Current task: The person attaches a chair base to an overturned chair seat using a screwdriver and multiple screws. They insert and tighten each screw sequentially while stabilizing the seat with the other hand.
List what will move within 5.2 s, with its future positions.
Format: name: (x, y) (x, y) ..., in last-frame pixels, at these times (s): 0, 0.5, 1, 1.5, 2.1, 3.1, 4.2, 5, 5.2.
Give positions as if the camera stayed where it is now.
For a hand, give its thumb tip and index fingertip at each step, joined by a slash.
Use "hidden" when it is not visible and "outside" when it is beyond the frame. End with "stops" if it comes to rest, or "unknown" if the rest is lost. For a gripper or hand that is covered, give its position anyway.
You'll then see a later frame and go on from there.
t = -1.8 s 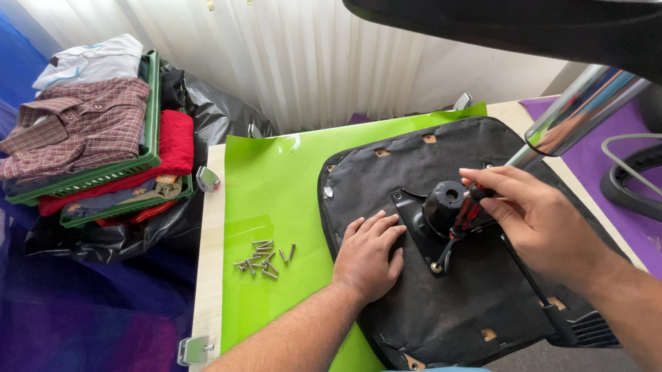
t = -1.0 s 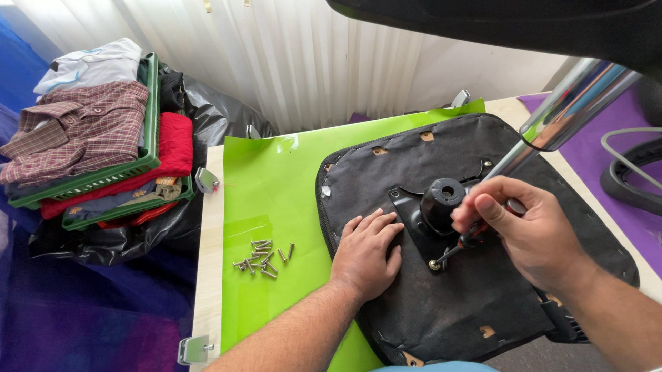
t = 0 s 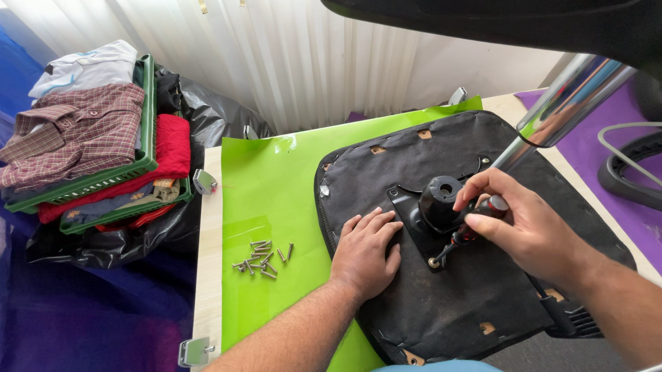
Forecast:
red and black screwdriver: (469, 229) (470, 227) (468, 225) (470, 229) (467, 224) (470, 226) (485, 233) (480, 271) (480, 272)
left hand: (395, 248)/(398, 223) (395, 249)/(398, 224) (395, 250)/(404, 219) (394, 249)/(405, 221) (395, 249)/(405, 219) (395, 249)/(405, 220) (386, 204)/(387, 187) stops
right hand: (465, 219)/(464, 205) (467, 217)/(462, 197) (461, 222)/(458, 197) (466, 234)/(457, 203) (461, 220)/(454, 189) (464, 222)/(458, 200) (457, 244)/(466, 254) (449, 242)/(448, 247) (449, 243)/(450, 240)

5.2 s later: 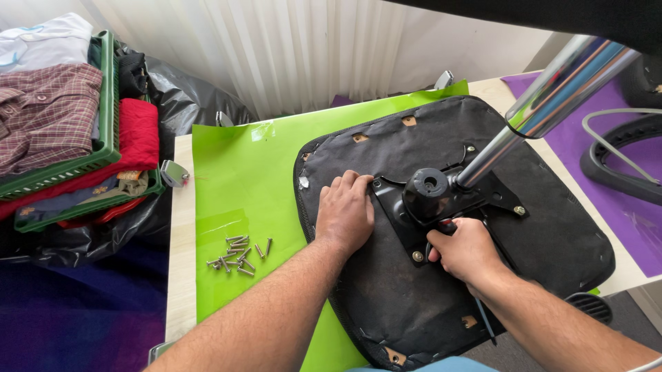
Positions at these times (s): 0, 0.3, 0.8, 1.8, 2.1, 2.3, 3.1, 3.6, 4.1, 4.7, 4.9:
red and black screwdriver: (462, 267) (462, 266) (527, 268) (525, 208) (524, 210) (534, 212) (440, 232) (398, 222) stops
left hand: (366, 198)/(368, 177) (367, 197)/(368, 178) (366, 199)/(367, 180) (366, 197)/(368, 181) (365, 198)/(370, 184) (367, 199)/(371, 184) (267, 227)/(268, 217) (234, 264)/(229, 255) (207, 272)/(209, 268) (219, 270)/(206, 263) (224, 269)/(217, 261)
right hand: (432, 237)/(433, 234) (431, 237)/(431, 246) (481, 222)/(482, 221) (482, 157)/(479, 160) (481, 157)/(480, 158) (488, 163)/(500, 157) (434, 224)/(417, 205) (407, 229)/(395, 202) stops

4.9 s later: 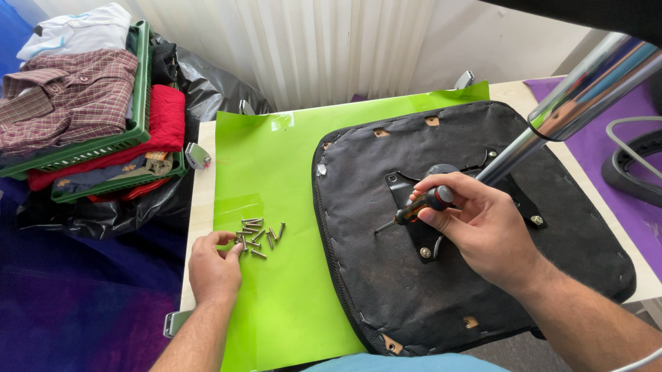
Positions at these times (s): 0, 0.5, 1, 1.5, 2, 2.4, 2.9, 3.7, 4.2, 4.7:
red and black screwdriver: (414, 210) (415, 209) (453, 143) (481, 143) (468, 144) (427, 129) (412, 126) stops
silver screw: (236, 239) (235, 231) (364, 170) (393, 175) stops
left hand: (239, 248)/(232, 240) (234, 235)/(228, 236) (362, 168)/(364, 165) (391, 173)/(392, 170) (394, 177)/(394, 174) (384, 179)/(388, 173) (383, 181)/(388, 175) (382, 182)/(389, 177) (382, 181)/(388, 179) (398, 184)/(390, 173)
right hand: (421, 217)/(413, 192) (424, 215)/(415, 190) (463, 142)/(466, 118) (491, 140)/(498, 117) (479, 137)/(485, 114) (433, 112)/(439, 92) (413, 104)/(415, 87) stops

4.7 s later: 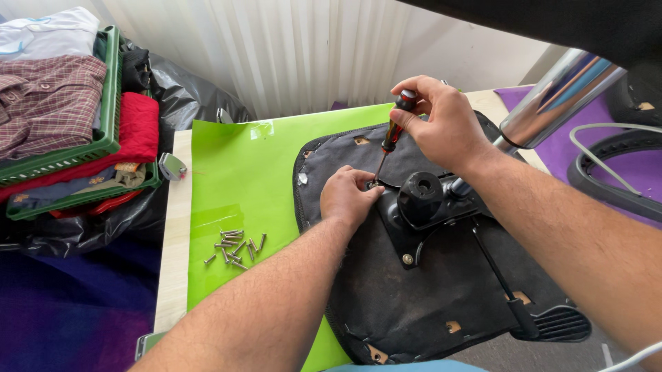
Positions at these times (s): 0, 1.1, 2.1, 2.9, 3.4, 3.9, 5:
left hand: (382, 191)/(373, 180) (378, 189)/(372, 183) (355, 189)/(357, 170) (358, 198)/(346, 169) stops
right hand: (391, 113)/(395, 93) (388, 116)/(387, 94) (392, 104)/(383, 89) (389, 112)/(390, 96) (382, 110)/(384, 91) (386, 113)/(391, 96) (393, 115)/(382, 91)

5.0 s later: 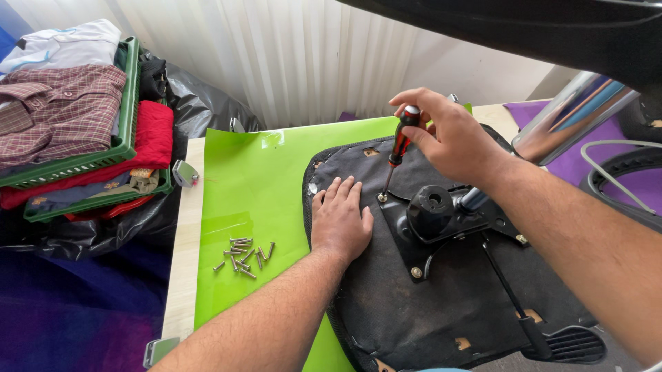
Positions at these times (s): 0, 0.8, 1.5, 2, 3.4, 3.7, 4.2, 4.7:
right hand: (403, 128)/(393, 105) (408, 116)/(402, 99) (394, 132)/(409, 113) (410, 134)/(395, 116) (412, 123)/(408, 103) (412, 118)/(406, 102) (407, 113)/(400, 102) (404, 117)/(399, 92)

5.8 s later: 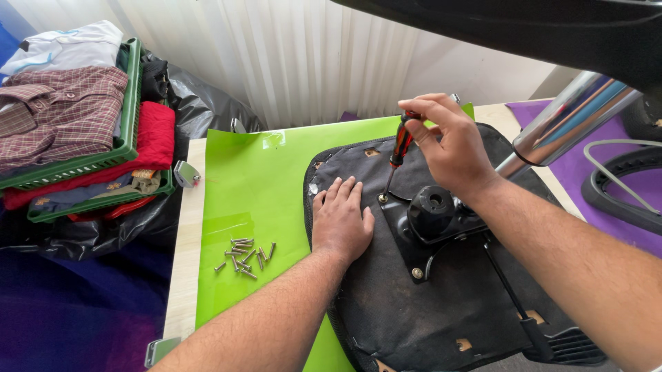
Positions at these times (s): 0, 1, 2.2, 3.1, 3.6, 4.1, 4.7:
red and black screwdriver: (400, 148) (402, 148) (401, 150) (419, 149) (409, 145) (409, 145) (399, 147)
silver screw: (383, 198) (383, 198) (387, 195) (407, 181) (401, 184) stops
right hand: (408, 123)/(403, 106) (413, 116)/(403, 101) (407, 123)/(396, 106) (424, 126)/(423, 100) (411, 114)/(408, 95) (416, 117)/(409, 95) (401, 125)/(397, 99)

